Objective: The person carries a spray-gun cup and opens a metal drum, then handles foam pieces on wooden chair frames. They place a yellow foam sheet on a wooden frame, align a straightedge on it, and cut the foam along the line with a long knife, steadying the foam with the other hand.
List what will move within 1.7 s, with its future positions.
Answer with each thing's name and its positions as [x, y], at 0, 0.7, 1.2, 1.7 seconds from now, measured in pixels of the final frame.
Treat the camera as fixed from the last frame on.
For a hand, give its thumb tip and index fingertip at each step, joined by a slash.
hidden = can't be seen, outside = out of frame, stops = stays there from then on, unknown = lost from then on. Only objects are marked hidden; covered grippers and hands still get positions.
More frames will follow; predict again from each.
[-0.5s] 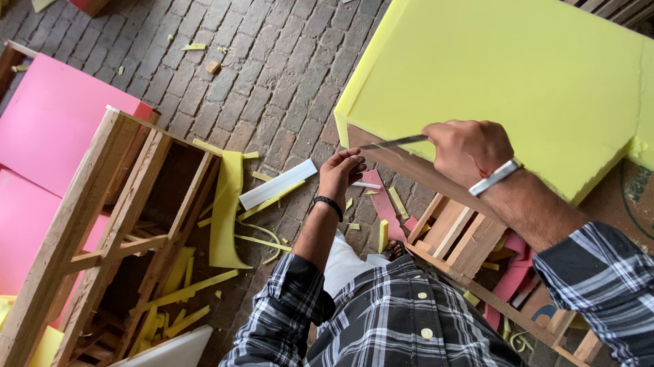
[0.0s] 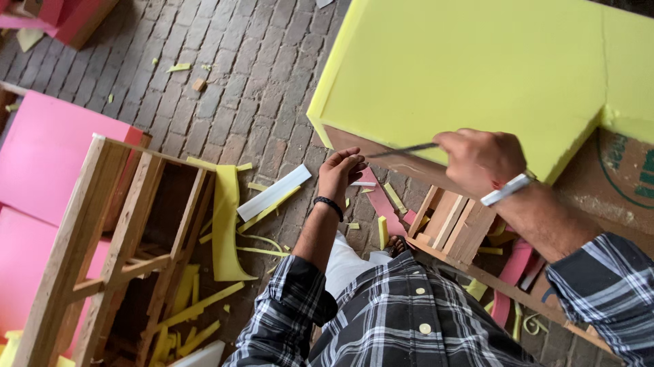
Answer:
long metal knife: [407, 150] [545, 206] [619, 212] [589, 261]
left hand: [353, 157]/[356, 150] [403, 172]/[405, 167] [453, 189]/[458, 188] [480, 210]/[477, 225]
right hand: [449, 145]/[438, 144] [591, 221]/[577, 210] [627, 310]/[623, 293] [517, 317]/[519, 304]

